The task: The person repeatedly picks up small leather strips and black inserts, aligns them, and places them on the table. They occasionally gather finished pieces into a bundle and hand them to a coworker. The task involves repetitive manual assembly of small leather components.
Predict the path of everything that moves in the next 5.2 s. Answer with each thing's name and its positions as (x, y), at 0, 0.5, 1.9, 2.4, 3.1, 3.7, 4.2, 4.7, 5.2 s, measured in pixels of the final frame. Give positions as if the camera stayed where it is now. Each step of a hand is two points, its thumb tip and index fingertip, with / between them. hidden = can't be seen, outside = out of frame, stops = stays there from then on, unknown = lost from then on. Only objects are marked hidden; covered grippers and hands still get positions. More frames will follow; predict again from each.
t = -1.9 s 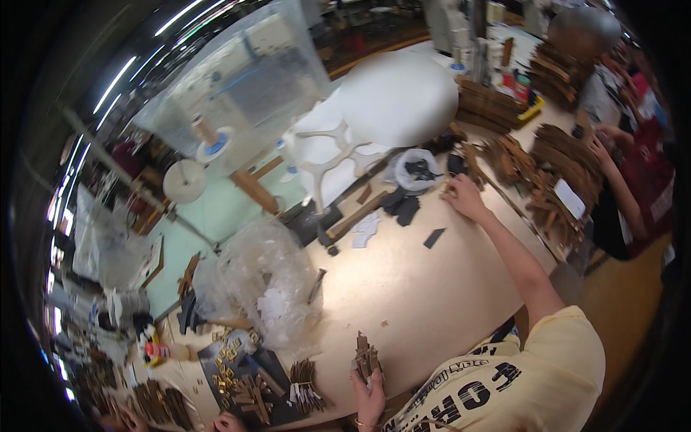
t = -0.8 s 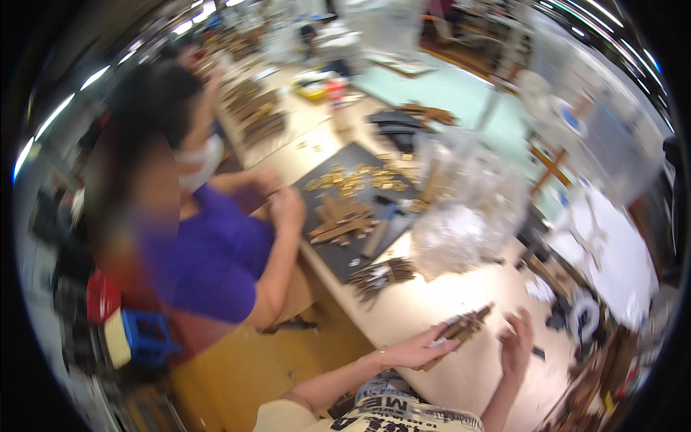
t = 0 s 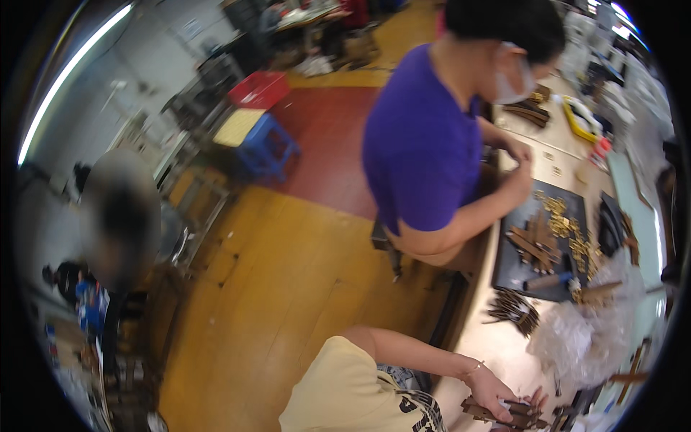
bundle of brown leather strips with white tags: (507, 415) (513, 405) (516, 383) (518, 400) (501, 410) (510, 388) (513, 395) (509, 399) (519, 381)
yellow rubber band: hidden hidden (529, 413) (513, 415) (515, 407) (514, 386) (515, 394) (510, 399) (513, 379)
left hand: (507, 419)/(507, 422) (524, 420)/(528, 416) (508, 392)/(518, 373) (499, 407)/(508, 393) (479, 403)/(502, 391) (499, 406)/(506, 391) (500, 400)/(500, 401) (499, 397)/(494, 403) (498, 379)/(525, 365)
right hand: (537, 373)/(543, 361) (556, 350)/(566, 335) (520, 420)/(552, 391) (503, 413)/(538, 391) (490, 411)/(513, 403) (523, 407)/(540, 399) (512, 410)/(521, 408) (504, 413)/(508, 413) (512, 416)/(521, 411)

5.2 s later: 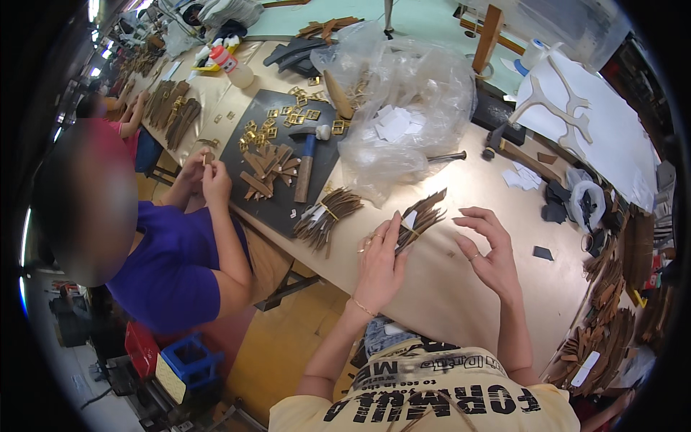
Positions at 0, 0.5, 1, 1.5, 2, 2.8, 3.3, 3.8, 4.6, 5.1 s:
bundle of brown leather strips with white tags: (417, 222) (353, 226) (356, 222) (356, 223) (359, 224) (355, 227) (354, 228) (353, 227) (353, 220) (352, 226)
left hand: (403, 249)/(396, 215) (352, 250)/(334, 227) (351, 246)/(341, 222) (350, 248)/(346, 225) (351, 250)/(349, 226) (350, 247)/(346, 237) (350, 247)/(349, 237) (352, 247)/(349, 236) (353, 225)/(328, 202) (453, 298)/(457, 270)
right hand: (457, 241)/(457, 227) (467, 252)/(468, 240) (373, 237)/(365, 230) (363, 240)/(364, 234) (362, 257)/(369, 250) (371, 234)/(365, 224) (371, 227)/(367, 226) (374, 231)/(360, 222) (509, 299)/(516, 290) (544, 336)/(551, 332)

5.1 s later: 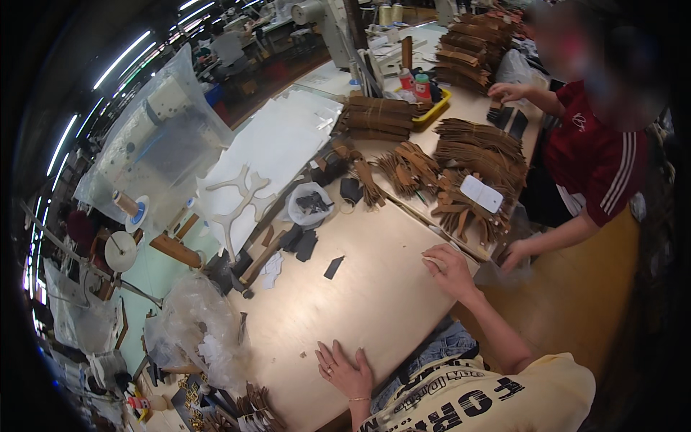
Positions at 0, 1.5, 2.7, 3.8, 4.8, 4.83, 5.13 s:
bunch of tan pointed leather strips: hidden (302, 361) (310, 317) (328, 336) (326, 324) (328, 326) (331, 329)
left hand: (361, 351)/(335, 343) (289, 360)/(301, 343) (341, 330)/(317, 301) (323, 363)/(334, 333) (320, 336)/(307, 324) (321, 338)/(307, 325) (324, 336)/(321, 323)
right hand: (425, 262)/(423, 254) (341, 284)/(337, 275) (338, 317)/(319, 309) (347, 235)/(366, 255) (333, 324)/(327, 318) stops

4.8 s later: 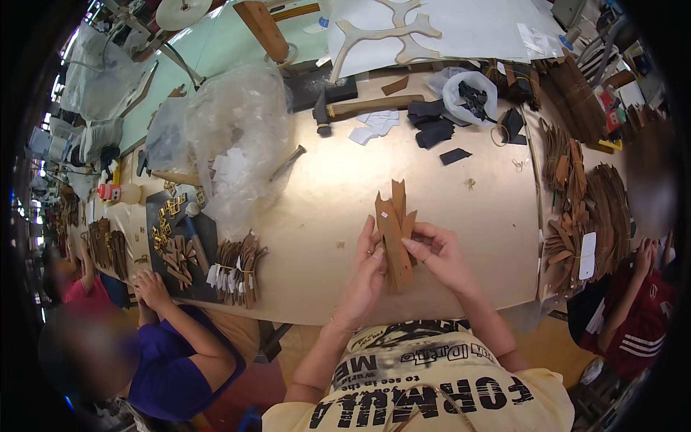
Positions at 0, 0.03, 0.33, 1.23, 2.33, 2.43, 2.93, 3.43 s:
bunch of tan pointed leather strips: (395, 235) (395, 238) (397, 246) (388, 248) (392, 242) (390, 241) (397, 242) (396, 243)
left hand: (383, 248)/(371, 215) (383, 250)/(370, 217) (385, 250)/(386, 224) (386, 260)/(392, 224) (390, 250)/(400, 230) (392, 250)/(397, 231) (409, 256)/(408, 234) (391, 245)/(401, 237)
right hand: (404, 242)/(398, 226) (406, 242)/(399, 228) (408, 245)/(397, 231) (483, 183)/(487, 177) (407, 264)/(407, 249) (405, 263)/(406, 251) (410, 245)/(407, 244) (411, 241)/(409, 242)

